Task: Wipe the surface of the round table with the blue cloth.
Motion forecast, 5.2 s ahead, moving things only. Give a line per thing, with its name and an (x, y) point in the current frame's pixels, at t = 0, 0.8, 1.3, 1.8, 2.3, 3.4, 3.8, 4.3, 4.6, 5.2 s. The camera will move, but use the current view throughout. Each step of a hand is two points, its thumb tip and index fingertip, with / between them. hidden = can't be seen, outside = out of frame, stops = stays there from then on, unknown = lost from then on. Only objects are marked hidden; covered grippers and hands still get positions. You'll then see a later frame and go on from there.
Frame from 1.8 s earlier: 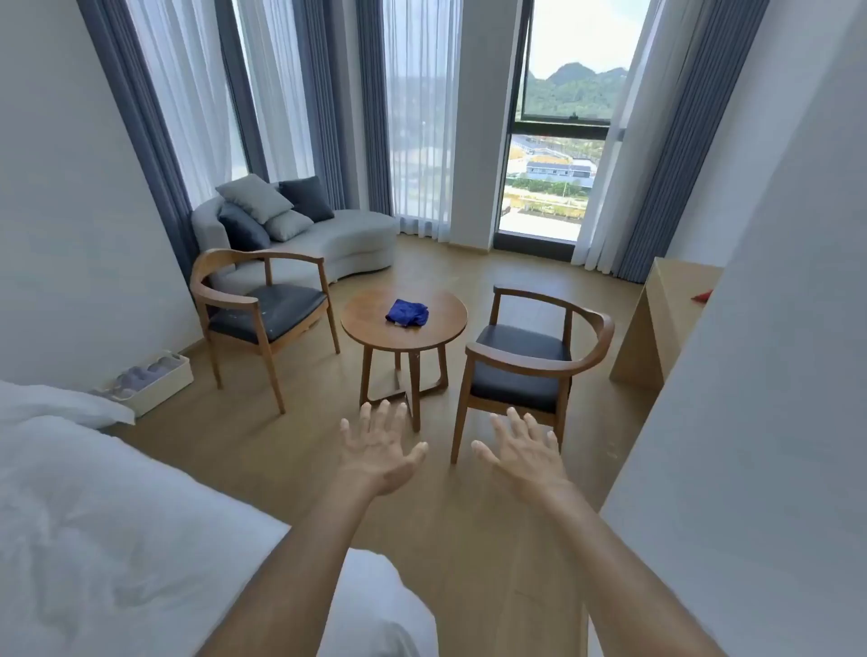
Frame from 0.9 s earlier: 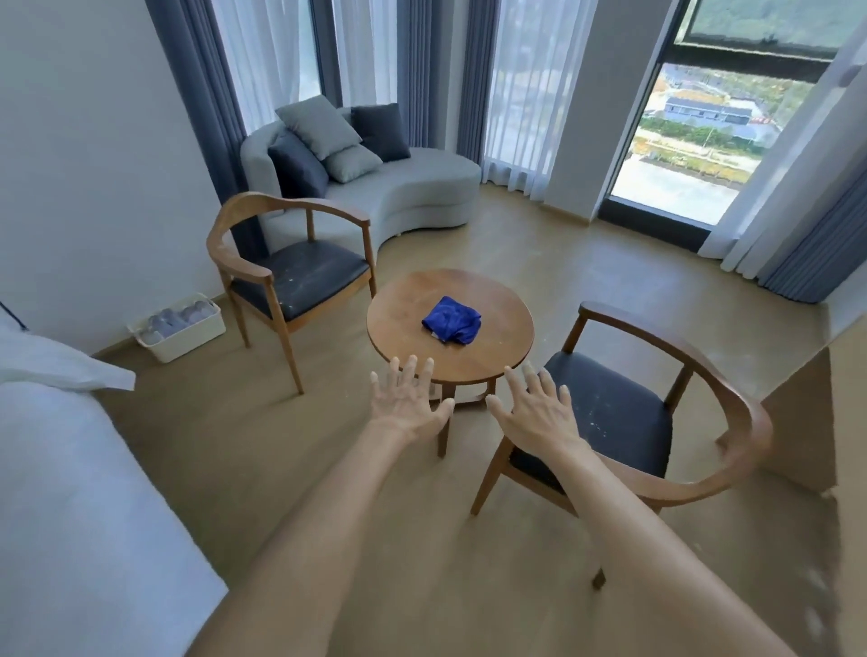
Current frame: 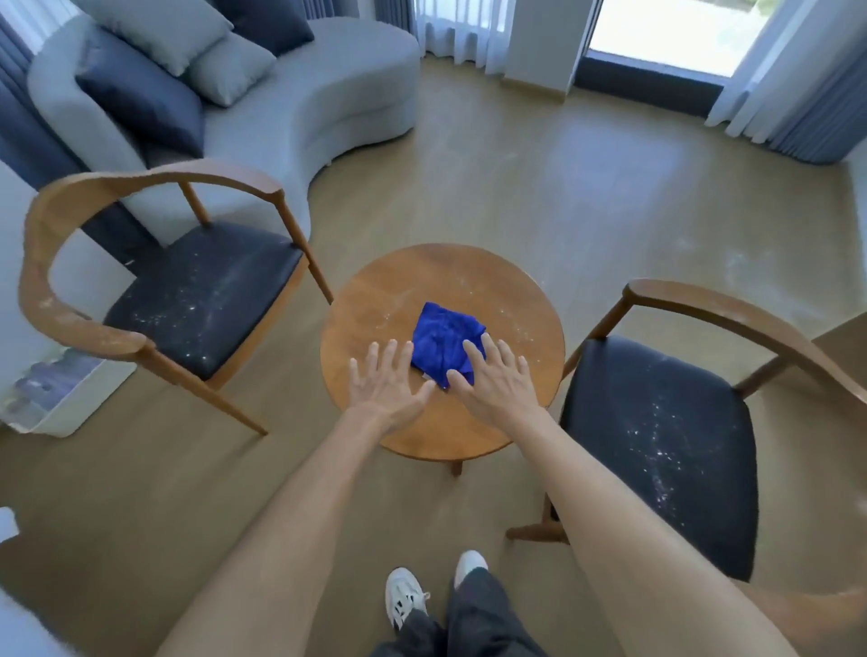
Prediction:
blue cloth: (446, 343) (446, 343) (447, 351) (450, 346) (450, 351) (533, 326) (454, 416) (545, 312) (499, 332) (535, 325)
left hand: (431, 377)/(405, 336) (435, 322)/(431, 299) (430, 315)/(436, 295) (417, 315)/(431, 318) (422, 329)/(422, 337) (450, 327)/(449, 320) stops
right hand: (452, 368)/(469, 336) (460, 327)/(475, 312) (472, 329)/(475, 316) (487, 336)/(478, 327) (441, 356)/(439, 331) (519, 323)/(536, 309) (451, 405)/(448, 390) (532, 301)/(556, 294) (486, 331)/(497, 312) (523, 326)/(538, 300)

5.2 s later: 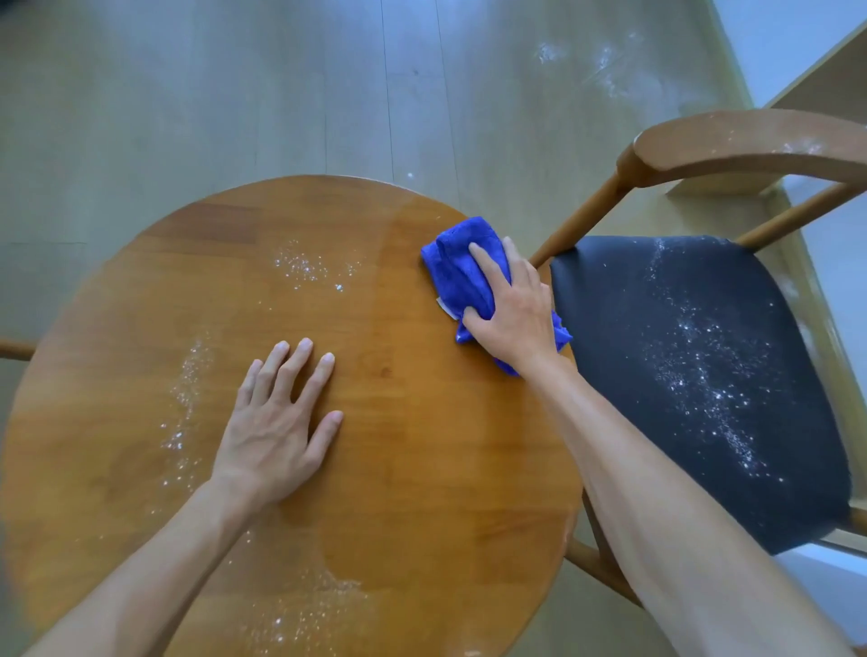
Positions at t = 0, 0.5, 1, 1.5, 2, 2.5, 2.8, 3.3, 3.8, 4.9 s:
blue cloth: (488, 294) (432, 575) (554, 446) outside (470, 457) (450, 464) (502, 244) (432, 521) (445, 265) (361, 359)
left hand: (340, 408)/(322, 360) (355, 428)/(338, 361) (365, 461)/(344, 374) (366, 462)/(345, 373) (367, 462)/(346, 375) (368, 458)/(347, 371) (367, 454)/(338, 374) (365, 454)/(345, 371) (368, 454)/(341, 370) (348, 359)/(327, 310)
right hand: (470, 307)/(476, 246) (392, 598)/(400, 543) (536, 438)/(558, 401) outside (449, 452)/(465, 409) (448, 471)/(433, 439) (487, 223)/(504, 195) (404, 551)/(399, 499) (430, 271)/(435, 227) (430, 338)/(437, 300)

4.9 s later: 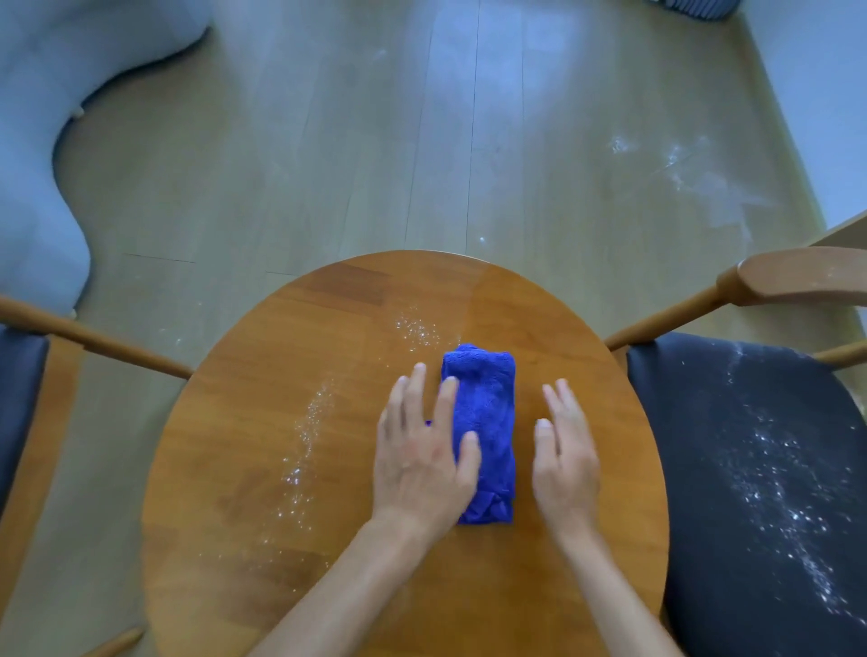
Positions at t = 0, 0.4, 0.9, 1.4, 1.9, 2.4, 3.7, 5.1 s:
blue cloth: (477, 433) (473, 406) (389, 423) (342, 296) (364, 523) (286, 357) (368, 561) outside
left hand: (467, 432)/(450, 383) (504, 404)/(503, 348) (416, 428)/(419, 365) (375, 284)/(354, 231) (397, 536)/(401, 468) (315, 354)/(308, 302) (395, 564)/(402, 500) outside
right hand: (536, 422)/(541, 385) (540, 422)/(549, 385) (540, 423)/(549, 387) (532, 420)/(548, 386) (491, 425)/(505, 390) (462, 430)/(490, 391) (477, 455)/(492, 412) (531, 511)/(523, 463)

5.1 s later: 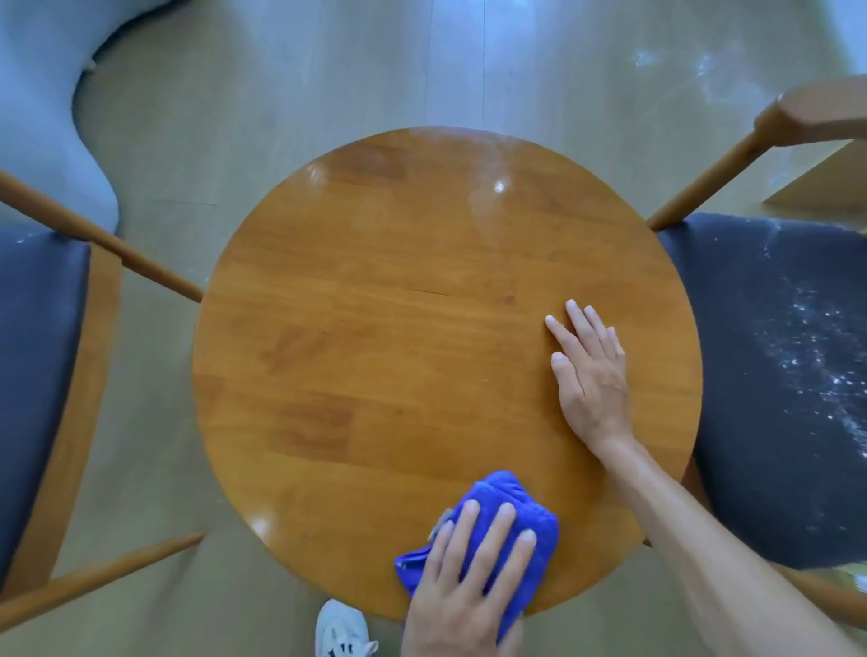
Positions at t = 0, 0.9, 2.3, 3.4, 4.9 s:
blue cloth: (485, 559) (465, 442) (423, 487) (544, 327) (532, 388)
left hand: (507, 600)/(528, 538) (490, 459)/(508, 395) (454, 493)/(451, 429) (280, 344)/(262, 303) (282, 347)/(267, 308)
right hand: (561, 351)/(551, 317) (554, 348)/(559, 320) (564, 346)/(562, 314) (510, 310)/(531, 281) (516, 398)/(499, 357)

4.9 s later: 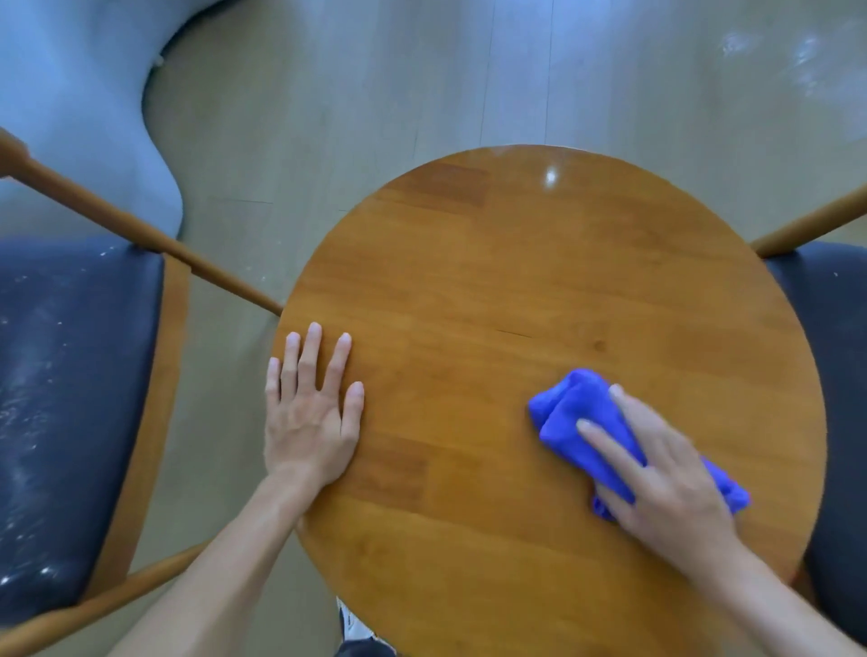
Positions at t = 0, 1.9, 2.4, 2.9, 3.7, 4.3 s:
blue cloth: (626, 451) (722, 463) (553, 493) (686, 320) (628, 486) (406, 314)
right hand: (606, 459)/(588, 412) (702, 469)/(708, 419) (500, 516)/(495, 458) (643, 294)/(690, 263) (609, 503)/(601, 449) (376, 330)/(376, 275)

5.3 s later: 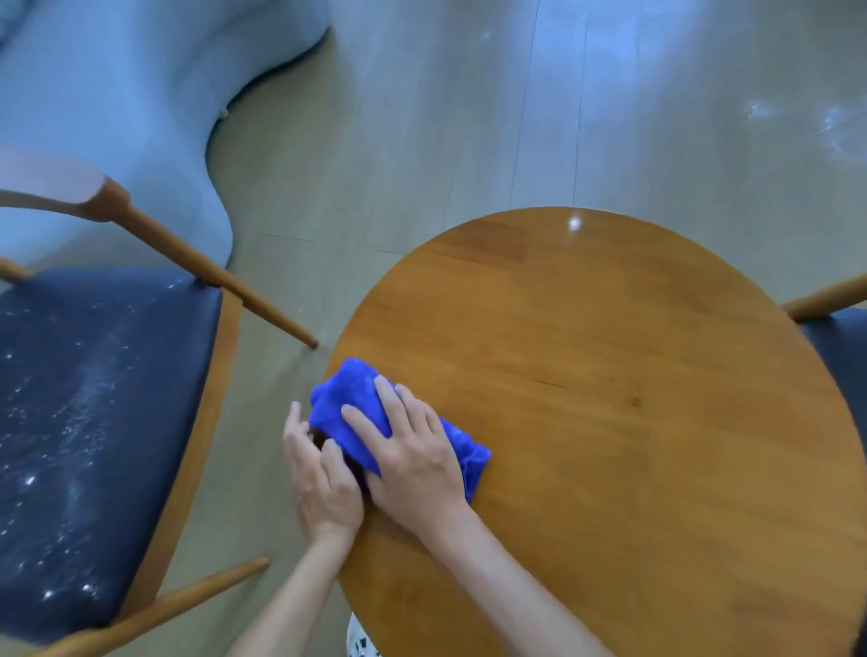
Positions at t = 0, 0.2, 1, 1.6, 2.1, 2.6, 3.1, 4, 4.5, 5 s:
blue cloth: (393, 433) (489, 510) (769, 548) (820, 503) (605, 496) (586, 497) (579, 441) (733, 438) (510, 264) (747, 448)
left hand: (329, 444)/(310, 408) (353, 456)/(339, 416) (640, 463)/(640, 445) (707, 476)/(655, 358) (509, 549)/(529, 533) (458, 419)/(440, 397) (384, 403)/(371, 361) (382, 405)/(368, 366) (387, 401)/(369, 366) (364, 407)/(354, 371)
right hand: (371, 462)/(357, 416) (482, 556)/(454, 487) outside outside (709, 580)/(698, 551) (725, 486)/(706, 461) (556, 466)/(559, 415) (696, 435)/(732, 395) (473, 266)/(500, 225) (712, 450)/(736, 406)

